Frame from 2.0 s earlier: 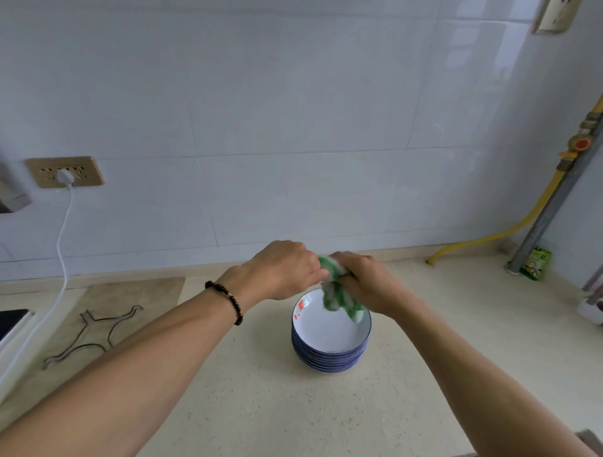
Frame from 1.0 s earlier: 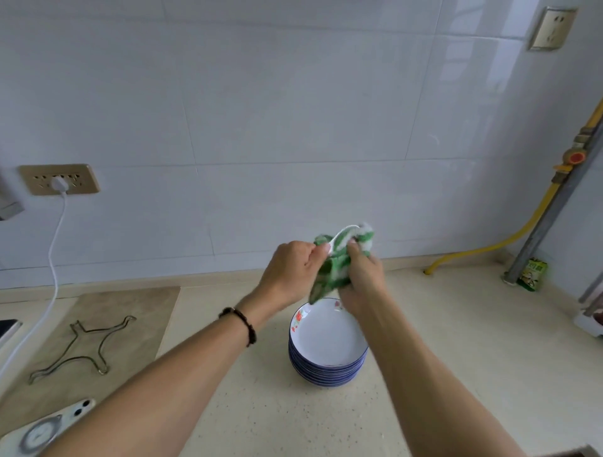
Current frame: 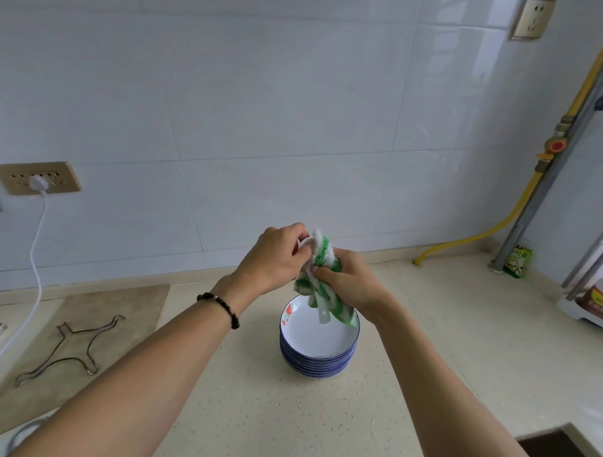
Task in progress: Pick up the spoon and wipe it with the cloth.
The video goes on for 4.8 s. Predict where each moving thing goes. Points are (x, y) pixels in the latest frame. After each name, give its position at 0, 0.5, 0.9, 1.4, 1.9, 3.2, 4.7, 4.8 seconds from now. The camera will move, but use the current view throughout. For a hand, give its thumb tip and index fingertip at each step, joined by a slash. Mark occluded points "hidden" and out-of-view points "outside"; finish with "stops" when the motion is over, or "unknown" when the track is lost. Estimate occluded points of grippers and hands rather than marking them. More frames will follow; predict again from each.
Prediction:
green and white striped cloth: (323, 278) (320, 287) (320, 282) (312, 294) (312, 283) (296, 261) (251, 352) (263, 361)
white ceramic soup spoon: (305, 247) (312, 232) (302, 243) (287, 239) (291, 237) (310, 230) hidden hidden
left hand: (309, 239)/(302, 250) (313, 226)/(302, 233) (303, 238)/(294, 249) (280, 217)/(274, 227) (295, 231)/(287, 242) (283, 265)/(283, 284) (221, 323)/(210, 339) (231, 331)/(212, 348)
right hand: (313, 270)/(309, 272) (309, 277)/(311, 283) (306, 259)/(305, 273) (304, 274)/(305, 287) (304, 258)/(302, 272) (294, 247)/(290, 247) (253, 352)/(243, 317) (271, 354)/(257, 338)

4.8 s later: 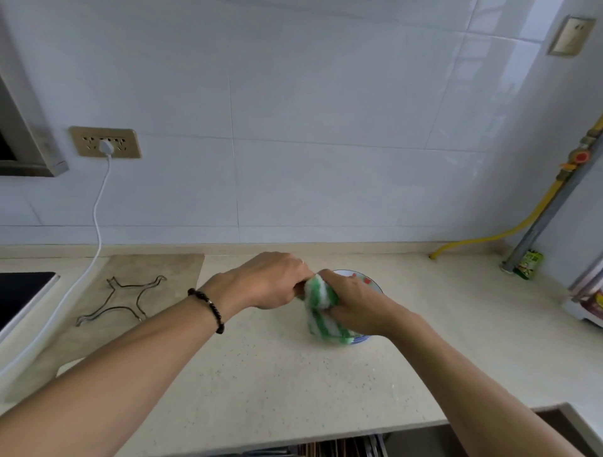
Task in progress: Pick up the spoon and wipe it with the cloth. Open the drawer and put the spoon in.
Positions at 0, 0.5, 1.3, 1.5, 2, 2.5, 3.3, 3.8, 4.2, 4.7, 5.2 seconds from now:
green and white striped cloth: (322, 309) (350, 285) (181, 386) (161, 388) outside outside outside outside outside outside outside
white ceramic soup spoon: hidden hidden (137, 383) (122, 417) outside outside outside outside outside hidden hidden
brown drawer with dish rack: (330, 448) (330, 448) (330, 448) (330, 448) (330, 448) (330, 448) (330, 448) (330, 448) outside outside (236, 455)
left hand: (298, 281)/(288, 291) (319, 289)/(309, 326) (126, 373)/(103, 417) (96, 407)/outside outside outside outside outside outside outside outside
right hand: (330, 304)/(317, 291) (345, 282)/(345, 276) (200, 388)/(161, 362) (148, 392)/(150, 368) outside outside outside outside outside outside outside

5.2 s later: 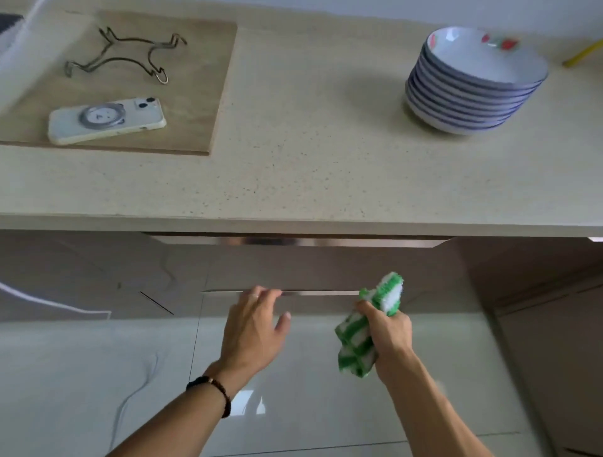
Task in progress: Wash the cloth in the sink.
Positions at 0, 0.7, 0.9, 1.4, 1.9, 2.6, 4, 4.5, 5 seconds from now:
green and white striped cloth: (366, 325) (333, 298) (332, 304) (336, 376) (360, 451) outside outside outside outside
brown drawer with teapot and crockery: (301, 302) (295, 299) (296, 300) (293, 344) (308, 391) outside hidden hidden hidden
left hand: (286, 313)/(280, 293) (264, 273)/(274, 290) (264, 280)/(273, 295) (297, 373)/(296, 352) (308, 432)/(302, 430) outside outside outside outside
right hand: (354, 307)/(360, 315) (329, 286)/(331, 286) (327, 289)/(331, 292) (331, 358)/(339, 364) (346, 419)/(351, 427) outside outside outside outside

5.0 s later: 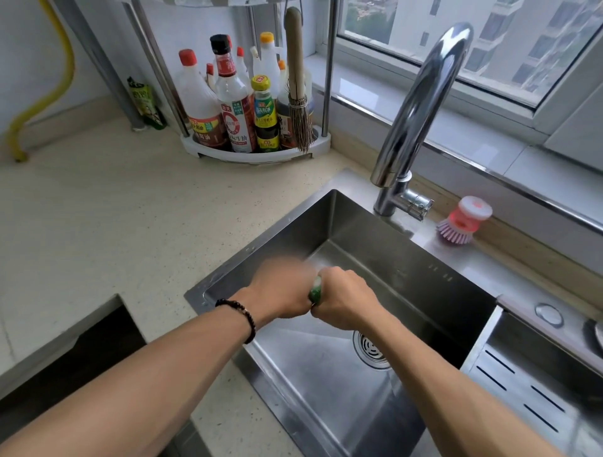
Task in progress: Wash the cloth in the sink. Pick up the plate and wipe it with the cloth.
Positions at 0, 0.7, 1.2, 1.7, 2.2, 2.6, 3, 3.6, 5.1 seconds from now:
green and white striped cloth: (316, 291) (317, 288) (318, 281) (320, 275) (300, 246) (215, 242) (30, 199) outside outside
left hand: (302, 286)/(302, 282) (317, 292)/(312, 296) (305, 263)/(308, 267) (292, 275)/(300, 267) (301, 265)/(297, 228) (201, 207)/(208, 220) outside outside outside
right hand: (323, 303)/(325, 293) (347, 297)/(336, 282) (335, 284)/(327, 283) (332, 286)/(330, 286) (296, 268)/(306, 239) (225, 243)/(233, 209) (59, 233)/(49, 166) outside outside

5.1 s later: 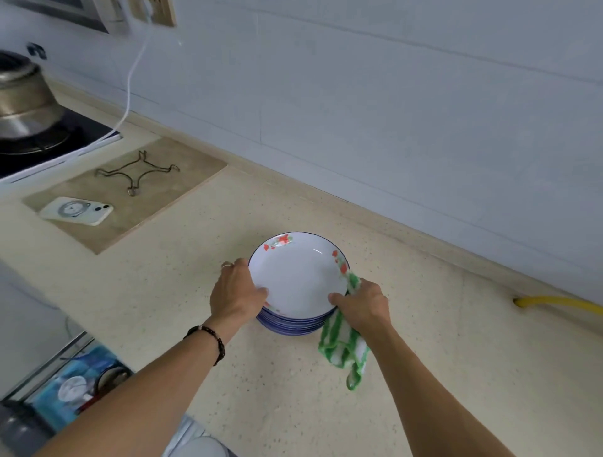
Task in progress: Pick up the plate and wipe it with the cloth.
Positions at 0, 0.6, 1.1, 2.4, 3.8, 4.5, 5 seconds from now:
green and white striped cloth: (344, 337) (368, 339) outside hidden hidden hidden hidden
white floral plate with blue rim: (299, 275) (324, 272) outside hidden hidden hidden hidden
left hand: (262, 292)/(250, 272) (284, 282)/(284, 261) (455, 411)/(452, 370) unknown
right hand: (331, 294)/(344, 294) (368, 296)/(370, 290) outside unknown

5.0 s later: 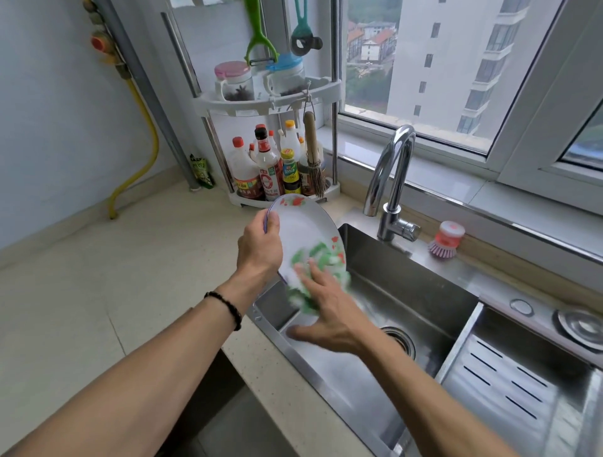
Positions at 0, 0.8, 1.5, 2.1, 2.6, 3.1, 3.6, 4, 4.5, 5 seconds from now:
green and white striped cloth: (318, 271) (327, 259) (307, 264) (311, 269) (288, 262) (289, 262) (314, 264) (294, 255) (300, 254) (300, 214)
white floral plate with blue rim: (306, 240) (302, 239) (286, 243) (286, 255) (288, 241) (284, 241) (283, 256) (283, 237) (275, 240) (293, 277)
left hand: (271, 210)/(277, 230) (281, 231)/(278, 221) (257, 208)/(271, 203) (251, 219)/(267, 220) (246, 227)/(252, 206) (242, 214)/(249, 199) (250, 221)/(261, 214) (248, 234)/(233, 215) (236, 220)/(240, 200) (252, 237)/(265, 228)
right hand: (287, 327)/(294, 259) (328, 286)/(319, 267) (282, 326)/(288, 261) (307, 313)/(290, 271) (281, 310)/(281, 276) (272, 324)/(275, 268) (313, 311)/(303, 274) (280, 290)/(278, 277) (283, 269)/(278, 273) (287, 261)/(289, 230)

